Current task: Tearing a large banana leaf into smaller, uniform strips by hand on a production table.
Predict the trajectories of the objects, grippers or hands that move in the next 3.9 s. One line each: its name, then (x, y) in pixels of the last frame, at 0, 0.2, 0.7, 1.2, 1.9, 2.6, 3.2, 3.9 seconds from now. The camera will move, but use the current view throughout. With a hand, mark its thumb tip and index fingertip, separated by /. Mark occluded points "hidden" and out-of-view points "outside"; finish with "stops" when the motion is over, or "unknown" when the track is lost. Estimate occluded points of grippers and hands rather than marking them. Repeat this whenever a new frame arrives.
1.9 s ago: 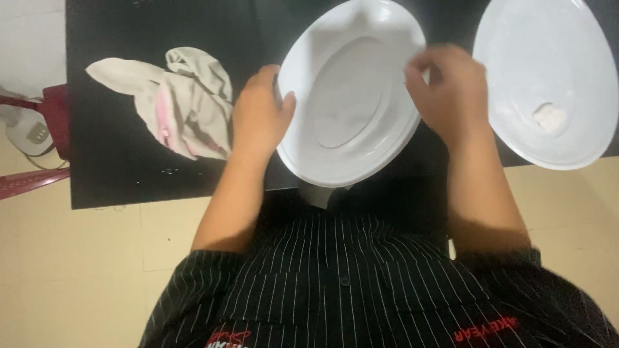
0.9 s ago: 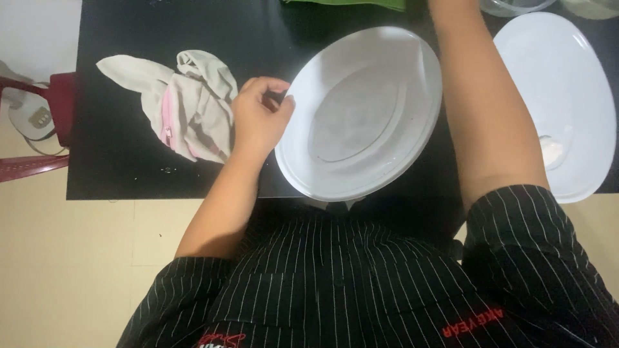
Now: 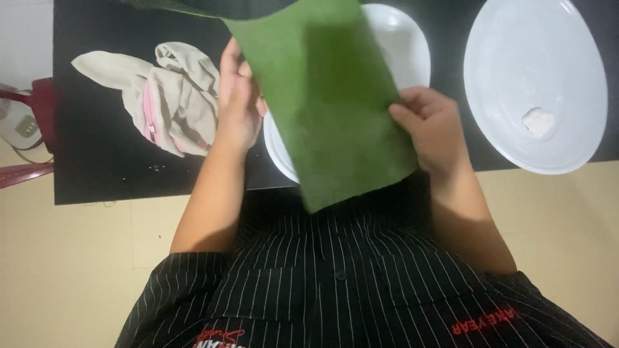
large green banana leaf: (327, 97) (320, 111) (329, 104) (338, 128) (332, 135) (332, 137) (330, 135) (331, 127)
left hand: (246, 77)/(245, 33) (275, 76)/(242, 36) (288, 66)/(280, 16) (335, 30)/(349, 4) (338, 41)/(336, 54) (323, 45)/(322, 58) (327, 42)/(322, 56) (323, 34)/(324, 47)
right hand: (393, 106)/(389, 101) (385, 122)/(383, 105) (399, 6)/(377, 11) (366, 31)/(369, 35) (360, 42)/(354, 43) (352, 43)/(347, 46) (349, 43)/(344, 42) (341, 40)/(346, 39)

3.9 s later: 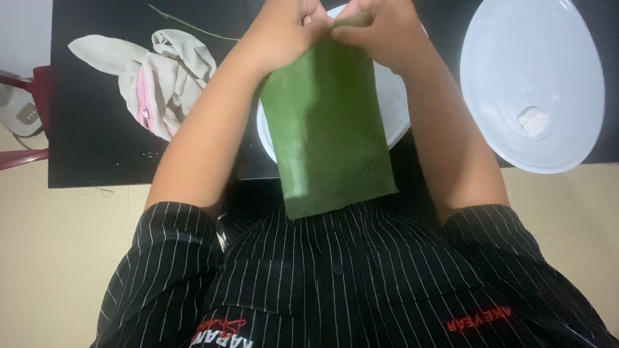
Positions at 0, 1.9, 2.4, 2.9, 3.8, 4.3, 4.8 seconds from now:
large green banana leaf: (326, 121) hidden hidden outside outside outside (338, 84)
narrow banana leaf strip: hidden (406, 18) (415, 28) (388, 29) (400, 8) (409, 2) outside
right hand: (337, 33)/(342, 32) (393, 22)/(382, 25) (422, 6)/(397, 9) (387, 37)/(382, 22) (389, 34)/(387, 38) (395, 27)/(402, 47) (398, 23)/(404, 19)

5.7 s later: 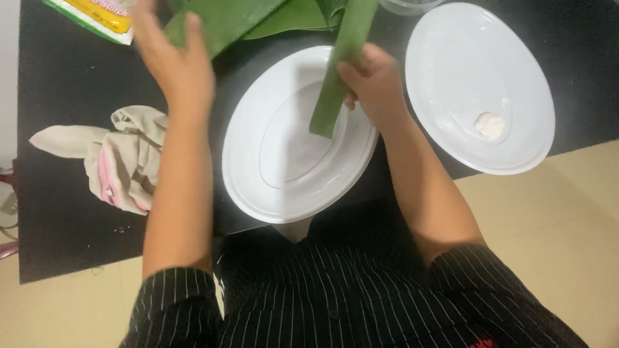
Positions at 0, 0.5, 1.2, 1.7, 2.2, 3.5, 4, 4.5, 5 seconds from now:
large green banana leaf: (232, 17) (187, 64) stops
narrow banana leaf strip: (348, 50) (306, 84) (294, 76) (279, 65) (280, 64) (316, 135) (310, 126) (310, 117) (303, 111)
left hand: (189, 17)/outside (297, 93)/(301, 79) (292, 94)/(298, 77) (273, 89)/(288, 65) (230, 52)/(291, 50) (292, 96)/(302, 89) (298, 93)/(297, 79) (310, 109)/(299, 74) (299, 87)/(293, 68)
right hand: (340, 66)/(338, 59) (308, 121)/(301, 108) (330, 101)/(309, 105) (316, 96)/(325, 109) (313, 91)/(331, 111) (325, 85)/(318, 90) (331, 80)/(312, 75) (317, 79)/(319, 86) (303, 120)/(299, 95)

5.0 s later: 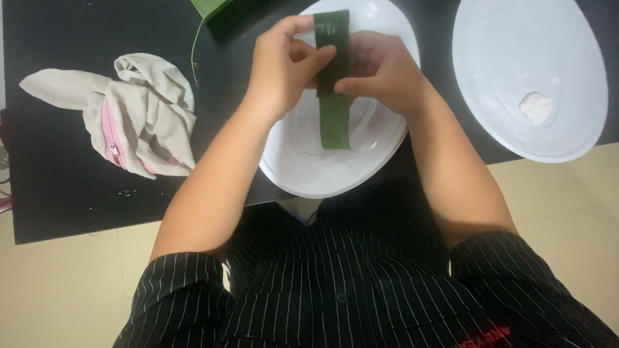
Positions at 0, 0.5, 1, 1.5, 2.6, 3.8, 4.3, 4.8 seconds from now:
narrow banana leaf strip: (334, 77) (335, 72) (331, 80) (333, 104) (325, 110) (301, 108) (316, 87) (322, 78)
left hand: (331, 49)/(325, 26) (329, 36)/(313, 66) (317, 29)/(321, 33) (334, 59)/(334, 63) (331, 45)/(328, 68) (321, 44)/(321, 48) (331, 64)/(320, 78) (330, 73)/(315, 91)
right hand: (335, 87)/(330, 58) (339, 62)/(337, 71) (334, 68)/(339, 79) (345, 53)/(338, 57) (339, 51)/(336, 52) (328, 57)/(340, 60) (347, 24)/(350, 40) (367, 14)/(367, 41)

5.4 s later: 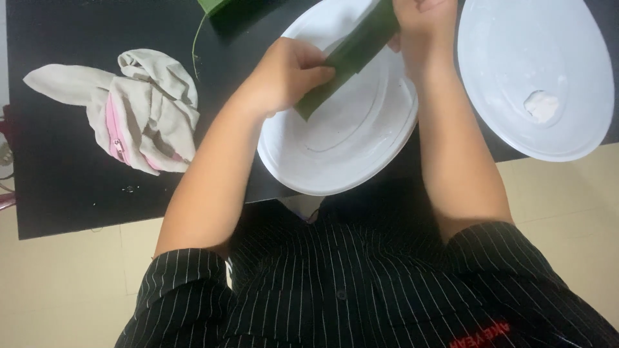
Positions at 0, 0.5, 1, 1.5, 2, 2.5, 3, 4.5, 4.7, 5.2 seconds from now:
narrow banana leaf strip: (352, 55) (323, 56) (334, 67) (334, 79) (325, 54) (326, 28) (321, 29) (317, 26) stops
left hand: (328, 71)/(329, 88) (319, 53)/(330, 47) (342, 70)/(344, 59) (338, 72)/(344, 66) (316, 33)/(317, 17) (311, 48)/(321, 18) (294, 15)/(297, 30) (306, 13)/(311, 16) (304, 11)/(313, 11) (301, 11)/(310, 12)
right hand: outside/(412, 18) (367, 55)/(352, 1) (343, 61)/(358, 3) (353, 33)/(349, 19) (357, 38)/(354, 20) (350, 38)/(353, 56) (341, 31)/(353, 48) (344, 53)/(352, 68) (359, 35)/(356, 75) (358, 18)/(350, 63)

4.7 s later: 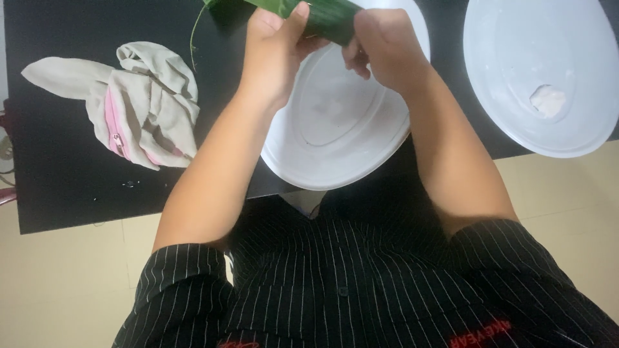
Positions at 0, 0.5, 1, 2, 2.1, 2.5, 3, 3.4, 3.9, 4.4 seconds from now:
narrow banana leaf strip: (317, 15) (317, 16) (328, 37) (335, 76) (331, 68) (332, 74) (329, 75) (330, 82) (320, 92) (316, 100)
left hand: (305, 2)/(314, 3) (302, 3)/(311, 3) (303, 5)/(328, 12) (331, 38)/(333, 14) (328, 40)/(328, 6) (331, 36)/(329, 13) (329, 37)/(335, 38) (330, 43)/(330, 45) (335, 45)/(334, 54) (336, 48)/(337, 54)
right hand: (362, 28)/(359, 69) (361, 10)/(353, 56) outside/(358, 42) (341, 36)/(342, 6) (341, 37)/(344, 4) (334, 27)/(339, 25) (336, 29)/(340, 33) (336, 34)/(350, 37) (345, 24)/(347, 35) (349, 30)/(351, 38)

